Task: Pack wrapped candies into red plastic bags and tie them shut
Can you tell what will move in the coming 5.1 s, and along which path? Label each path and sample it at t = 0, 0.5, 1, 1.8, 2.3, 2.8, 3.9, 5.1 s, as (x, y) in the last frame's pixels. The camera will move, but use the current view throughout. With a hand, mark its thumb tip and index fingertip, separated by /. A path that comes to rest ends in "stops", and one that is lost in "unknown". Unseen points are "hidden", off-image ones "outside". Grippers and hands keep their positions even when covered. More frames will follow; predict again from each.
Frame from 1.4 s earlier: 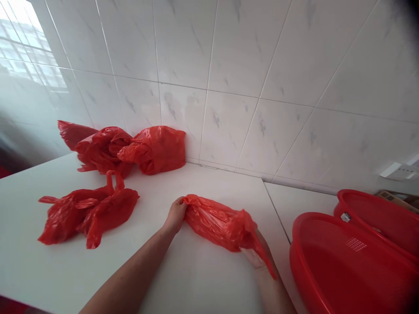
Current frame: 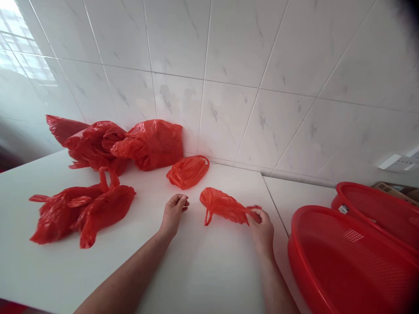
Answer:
red plastic bag: (225, 206) (218, 222) (217, 216) (227, 211) (224, 215) (220, 219) (231, 230) (229, 229)
left hand: (187, 197)/(188, 200) (203, 210)/(199, 197) (189, 202)/(188, 200) (203, 211)/(195, 218) (192, 203)/(190, 194) (210, 212)/(220, 194) (224, 246)/(233, 244) (203, 205)/(199, 210)
right hand: (247, 214)/(250, 213) (238, 214)/(236, 214) (257, 213)/(258, 212) (228, 218)/(222, 217) unknown

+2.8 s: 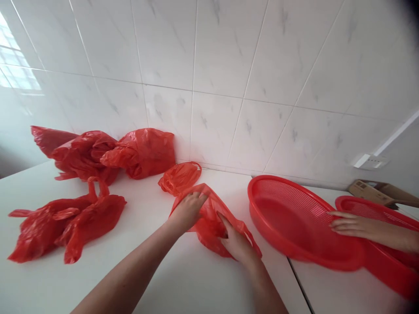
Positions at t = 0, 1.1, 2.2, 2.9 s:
red plastic bag: (211, 222) (222, 233) (218, 232) (227, 239)
red plastic colander basket: (383, 240) (383, 240) (383, 240) outside
left hand: (202, 216)/(211, 198) (215, 250)/(224, 247) (194, 210)/(191, 216) (198, 210)/(197, 220)
right hand: (246, 224)/(248, 214) (245, 210)/(242, 212) (247, 230)/(240, 224) outside

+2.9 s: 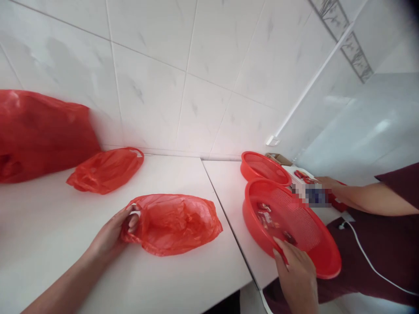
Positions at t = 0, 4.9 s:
red plastic bag: (174, 224) (173, 208)
red plastic colander basket: (290, 227) (280, 244)
left hand: (136, 205)/(136, 217) (136, 208)/(145, 200)

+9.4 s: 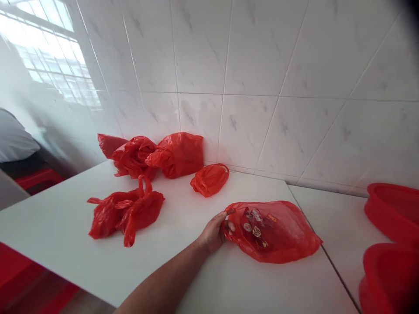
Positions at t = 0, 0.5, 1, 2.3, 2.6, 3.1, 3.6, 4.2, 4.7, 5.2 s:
red plastic bag: (272, 231) (263, 228) (262, 233) (262, 226) (258, 235) (258, 237) (256, 235) (263, 237) (255, 230) (248, 230)
handful of wrapped candies: (254, 226) (255, 224) (255, 226) (261, 218) hidden hidden hidden hidden hidden hidden
left hand: (225, 212)/(233, 212) (227, 212)/(234, 212) (229, 214)/(235, 212) (251, 181)/(255, 180) (267, 194)/(270, 185) (257, 212)/(265, 215) (249, 209)/(253, 216) (246, 214)/(248, 220) (229, 235)/(226, 201) (253, 236)/(252, 225)

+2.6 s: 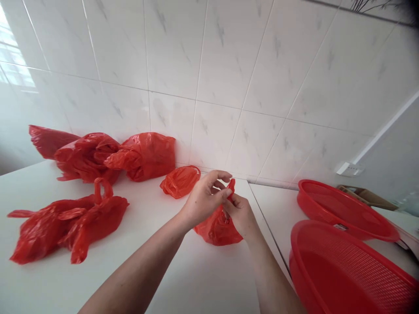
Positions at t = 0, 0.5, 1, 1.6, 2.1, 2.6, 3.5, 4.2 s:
left hand: (227, 191)/(230, 183) (221, 207)/(228, 209) (215, 206)/(218, 211) (213, 210)/(214, 216) (198, 232)/(196, 201) (219, 231)/(219, 221) (207, 215)/(211, 205) (199, 207)/(203, 213)
right hand: (221, 198)/(225, 208) (234, 194)/(228, 209) (227, 211)/(226, 204) (239, 208)/(235, 202) (246, 229)/(252, 209) unknown

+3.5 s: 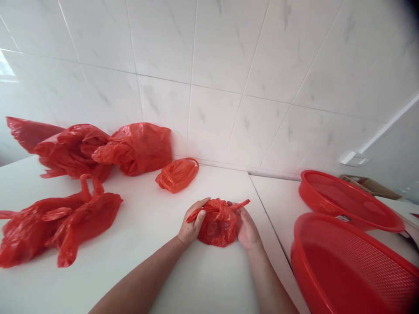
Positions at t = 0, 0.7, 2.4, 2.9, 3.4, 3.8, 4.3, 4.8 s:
red plastic bag: (218, 223) (216, 221) (177, 203) (77, 206) stops
red plastic bag: (177, 174) (177, 174) (177, 174) (177, 174) (178, 175) (189, 181) (221, 210) (220, 211)
left hand: (205, 211)/(210, 200) (197, 202)/(201, 208) (179, 192)/(181, 195) (102, 197)/(91, 188) (166, 185)/(155, 174) (175, 191)/(171, 177) (202, 210)/(207, 207) (194, 203)/(199, 199)
right hand: (242, 209)/(232, 204) (246, 207)/(243, 209) (220, 219)/(223, 209) (217, 221)/(218, 214) (218, 221)/(217, 214) (221, 218)/(220, 210) (215, 220)/(211, 208) (223, 216)/(223, 207)

